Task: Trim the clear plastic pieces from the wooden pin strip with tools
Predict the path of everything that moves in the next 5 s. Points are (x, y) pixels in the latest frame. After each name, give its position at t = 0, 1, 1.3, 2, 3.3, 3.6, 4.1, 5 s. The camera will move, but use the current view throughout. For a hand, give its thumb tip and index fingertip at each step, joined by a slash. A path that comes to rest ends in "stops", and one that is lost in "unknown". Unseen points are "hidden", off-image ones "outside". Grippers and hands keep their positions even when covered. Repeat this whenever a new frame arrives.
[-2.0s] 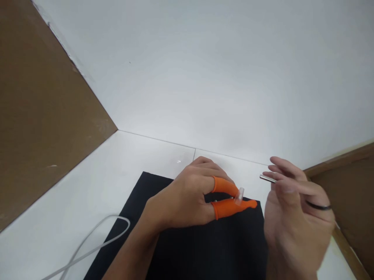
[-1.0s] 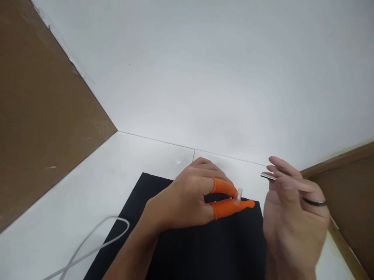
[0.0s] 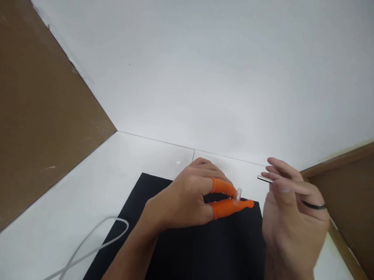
small metal bar tool: (266, 180) (265, 176) (256, 192) (266, 180) (259, 192) (273, 183) (281, 185) (288, 182)
right hand: (273, 178)/(275, 186) (271, 175)/(270, 184) (258, 189)/(262, 195) (269, 179)/(272, 189) (263, 191)/(269, 198) (275, 186)/(283, 192) (283, 187)/(292, 192) (295, 184)/(303, 190)

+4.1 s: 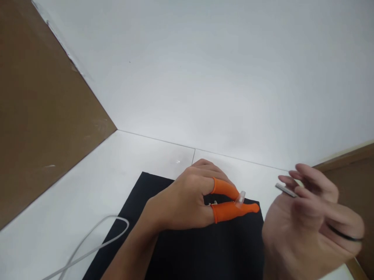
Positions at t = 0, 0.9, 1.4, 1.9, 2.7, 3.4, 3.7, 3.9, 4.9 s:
small metal bar tool: (286, 191) (293, 188) (283, 184) (290, 183) (264, 204) (313, 192) (264, 184) (261, 198) (257, 202)
clear plastic nail tip on peg: (241, 199) (239, 197) (239, 196) (238, 196) (240, 194) (235, 187) (213, 204) (209, 214) (206, 211)
left hand: (242, 209)/(238, 205) (241, 206)/(238, 204) (243, 205)/(240, 204) (241, 205)/(239, 204) (244, 206)/(240, 201) (242, 193)/(234, 192) (213, 203)/(214, 205) (205, 213)/(208, 218) (203, 212)/(204, 213)
right hand: (288, 193)/(298, 199) (301, 190)/(310, 197) (285, 187)/(297, 196) (297, 182)/(310, 195) (262, 199)/(271, 206) (304, 180)/(305, 190) (265, 177)/(265, 174) (261, 192)/(264, 186) (259, 198)/(260, 195)

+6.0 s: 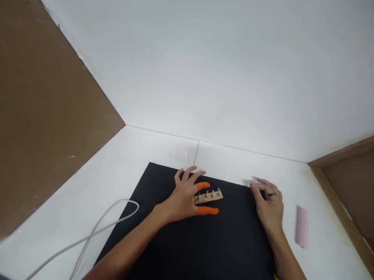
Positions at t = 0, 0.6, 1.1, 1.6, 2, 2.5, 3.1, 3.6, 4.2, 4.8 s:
small metal bar tool: (250, 186) (249, 207) (250, 210) (250, 210) (250, 210) hidden hidden hidden hidden hidden
clear plastic nail tip on peg: (213, 193) (213, 193) (213, 193) (213, 193) (213, 193) (213, 193) (213, 193) (214, 194) (225, 199) (227, 201)
pink handheld nail lamp: (302, 226) (302, 226) (302, 226) (306, 231) (285, 227) (237, 209) (231, 212) (229, 211) (247, 211) (250, 216)
left hand: (215, 215)/(210, 188) (217, 198)/(214, 188) (217, 197)/(216, 186) (218, 199)/(217, 187) (217, 197)/(216, 186) (221, 204)/(216, 197) (220, 199)/(216, 197) (219, 200)/(217, 197) (237, 213)/(233, 202) (238, 216)/(233, 205)
right hand: (253, 183)/(258, 180) (248, 194)/(253, 188) (308, 232)/(300, 225) (313, 234)/(310, 232) (298, 231)/(280, 218) (237, 209)/(225, 199) (234, 212)/(222, 197) (232, 212)/(221, 201) (232, 206)/(238, 200) (232, 209)/(240, 203)

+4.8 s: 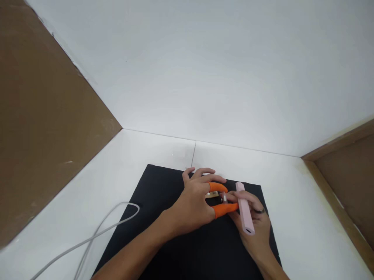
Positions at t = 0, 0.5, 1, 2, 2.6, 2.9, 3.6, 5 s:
clear plastic nail tip on peg: (224, 198) (228, 201) (222, 194) (220, 196) (211, 172) (192, 159) (188, 156) (216, 141)
pink handheld nail lamp: (244, 208) (249, 207) (243, 206) (234, 203) (252, 189) (233, 190) (227, 181) (227, 181)
left hand: (233, 208)/(228, 199) (228, 210)/(225, 196) (225, 204)/(223, 199) (223, 199)/(221, 191) (211, 172)/(210, 173) (192, 159)/(190, 154) (187, 156)/(183, 147) (215, 142)/(215, 144)
right hand: (227, 203)/(235, 196) (230, 202)/(237, 196) (226, 201)/(232, 196) (228, 200)/(224, 193) (240, 187)/(236, 178) (233, 192)/(231, 186) (256, 203)/(238, 199) (226, 144)/(228, 141)

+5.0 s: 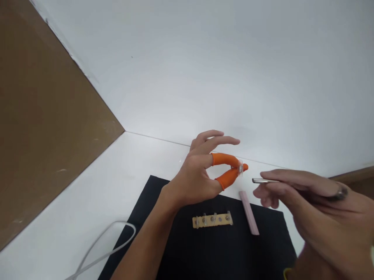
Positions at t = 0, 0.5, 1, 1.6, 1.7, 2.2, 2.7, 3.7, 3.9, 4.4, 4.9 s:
small metal bar tool: (264, 181) (288, 175) (274, 190) (285, 182) (278, 188) (268, 203) (278, 189) (300, 187) (279, 204) (267, 187) (266, 219)
clear plastic nail tip on peg: (241, 167) (244, 175) (246, 169) (245, 182) (244, 183) (243, 185) (244, 186) (242, 183) (245, 182) (240, 178) (244, 182)
left hand: (239, 168)/(240, 172) (245, 177)/(245, 181) (252, 176)/(245, 179) (253, 186)/(246, 188) (252, 188)/(247, 190) (250, 190)/(245, 195) (250, 192)/(247, 193) (249, 187)/(245, 189) (253, 187)/(248, 188) (249, 182)/(244, 184) (250, 186)/(250, 187)
right hand: (260, 177)/(264, 173) (280, 178)/(290, 176) (273, 189)/(280, 183) (286, 184)/(292, 180) (275, 191)/(281, 187) (275, 198)/(280, 191) (279, 187)/(285, 183) (310, 191)/(303, 187) (288, 198)/(288, 192) (276, 186)/(281, 183) (270, 210)/(273, 204)

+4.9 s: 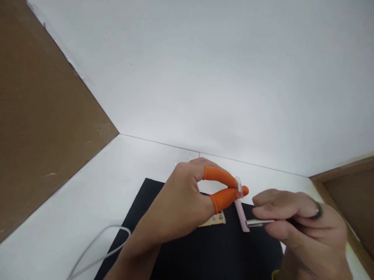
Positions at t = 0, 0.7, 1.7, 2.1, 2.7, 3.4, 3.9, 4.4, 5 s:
small metal bar tool: (259, 222) (284, 178) (276, 183) (280, 180) (279, 190) (259, 218) (258, 221) (258, 204) (266, 206)
right hand: (262, 214)/(265, 208) (286, 183)/(275, 183) (285, 188)/(276, 190) (291, 183)/(280, 186) (283, 193)/(277, 192) (266, 213)/(263, 207) (262, 215)/(260, 210) (267, 200)/(264, 199) (278, 196)/(277, 198)

